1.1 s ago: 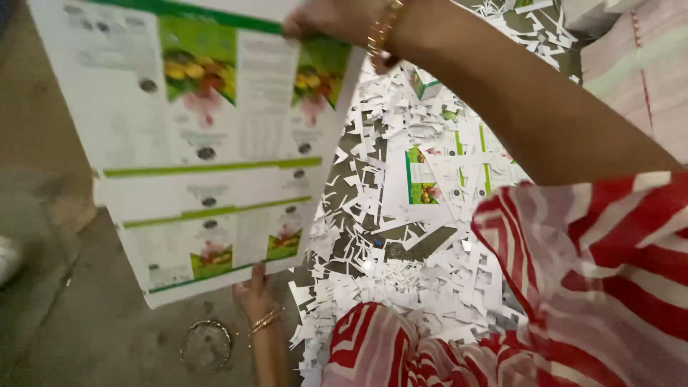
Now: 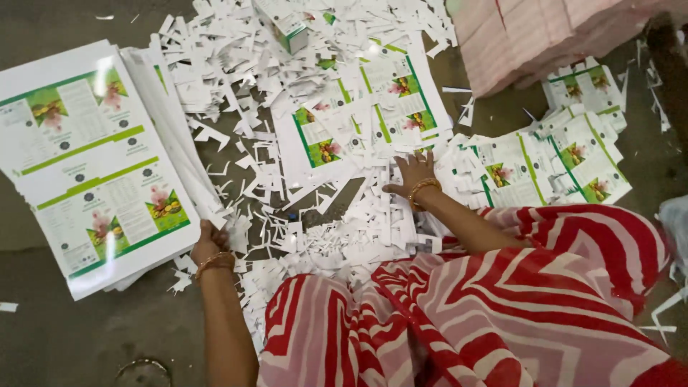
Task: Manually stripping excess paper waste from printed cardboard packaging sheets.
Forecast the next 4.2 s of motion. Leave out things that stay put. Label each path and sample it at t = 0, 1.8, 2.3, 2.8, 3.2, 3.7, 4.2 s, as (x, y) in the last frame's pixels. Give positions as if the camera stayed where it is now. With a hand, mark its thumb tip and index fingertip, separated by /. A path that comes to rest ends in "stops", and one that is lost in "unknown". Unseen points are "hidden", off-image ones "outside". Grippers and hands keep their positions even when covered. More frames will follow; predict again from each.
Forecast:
green printed packaging sheet: (91, 170) (92, 122) stops
green printed packaging sheet: (360, 113) (360, 113) (337, 105) outside outside (325, 63) (308, 156)
long notched white paper waste strip: hidden hidden hidden hidden hidden outside (406, 8)
right hand: (384, 190)/(398, 157) (425, 127)/(432, 137) (407, 97)/(408, 102) outside outside (480, 49)/(482, 25) (386, 87)/(393, 71)

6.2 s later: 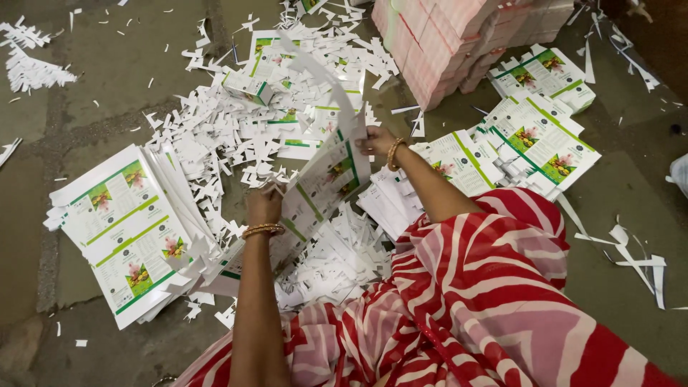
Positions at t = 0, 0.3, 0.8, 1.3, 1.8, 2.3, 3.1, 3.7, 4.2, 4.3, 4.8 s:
green printed packaging sheet: (303, 201) (307, 197) (299, 201) (307, 195) (308, 191) (314, 189) (312, 192) (314, 194) (316, 193) (321, 187) (328, 185)
short white paper waste strip: (202, 263) (201, 252) (183, 266) (190, 231) (187, 226) (212, 235) (213, 237) (203, 223) (236, 178) (227, 190) (239, 207)
long notched white paper waste strip: (328, 86) (358, 80) (342, 80) (349, 72) (379, 74) (363, 79) (381, 83) (387, 94) (388, 69) (390, 69) (400, 82)
left hand: (282, 184)/(281, 192) (287, 182)/(287, 181) (270, 182)/(271, 177) (296, 186)/(287, 180) (298, 174)/(298, 172) (304, 171)/(299, 173) (307, 173)/(297, 179) (270, 161)/(267, 173) (234, 160)/(229, 161) (210, 168)/(204, 173) (261, 206)/(250, 206)
right hand: (360, 142)/(359, 138) (356, 137)/(361, 125) (351, 146)/(350, 134) (361, 139)/(367, 126) (321, 134)/(316, 116) (308, 169)/(312, 165) (311, 184)/(312, 178) (300, 188)/(307, 186) (312, 167)/(313, 162) (319, 165)/(321, 158) (323, 166)/(321, 158)

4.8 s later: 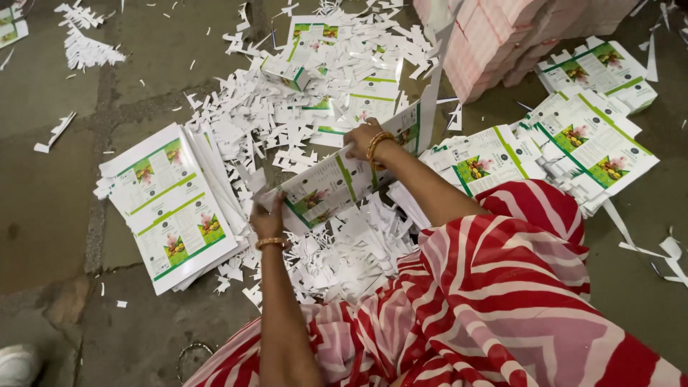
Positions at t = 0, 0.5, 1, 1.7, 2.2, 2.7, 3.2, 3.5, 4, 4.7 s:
green printed packaging sheet: (349, 175) (364, 162) (360, 158) (363, 158) (365, 155) (359, 150) (352, 156) (291, 195) (287, 206) (303, 204)
short white paper waste strip: (260, 191) (274, 178) (271, 182) (269, 179) (218, 197) hidden hidden hidden hidden hidden
long notched white paper waste strip: (435, 70) (441, 62) (428, 61) (437, 58) (443, 54) (434, 48) (457, 50) (380, 82) (356, 76) (383, 68)
left hand: (281, 193)/(270, 191) (285, 182)/(280, 189) (281, 188)/(278, 193) (285, 182)/(275, 185) (227, 186)/(240, 190) (301, 200)/(294, 187) (286, 184)/(283, 188) (232, 221)/(230, 227) (322, 169)/(306, 149) (336, 163)/(338, 163)
right hand: (346, 156)/(345, 147) (307, 185)/(306, 181) (303, 191)/(298, 182) (290, 194)/(292, 188) (292, 196)/(296, 187) (330, 169)/(322, 156) (340, 145)/(335, 151) (343, 157)/(332, 150) (345, 148)/(339, 152) (395, 112)/(404, 103)

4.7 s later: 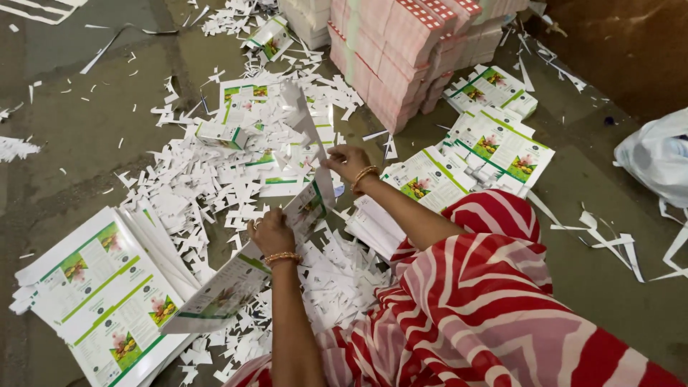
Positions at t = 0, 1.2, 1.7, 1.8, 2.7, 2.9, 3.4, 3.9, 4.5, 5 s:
green printed packaging sheet: (253, 263) (241, 287) (241, 285) (242, 286) (240, 291) (237, 291) (215, 298) (177, 259) (149, 303) (125, 250)
long notched white paper waste strip: (306, 129) (291, 149) (292, 153) (291, 154) (331, 150) (338, 160) (326, 161) hidden hidden hidden
left hand: (279, 218)/(281, 217) (310, 200)/(303, 209) (312, 202)/(304, 199) (312, 202)/(306, 194) (306, 200)/(305, 204) (306, 201)/(305, 205) (256, 195)/(256, 197) (44, 269)/(70, 275) outside (173, 209)/(138, 209)
right hand: (324, 164)/(330, 155) (305, 190)/(319, 186) (309, 191)/(321, 186) (310, 192)/(320, 188) (309, 186)/(309, 188) (316, 186)/(314, 186) (316, 197)/(320, 200) (282, 256)/(275, 222) (254, 289)/(250, 283) (170, 244)/(169, 239)

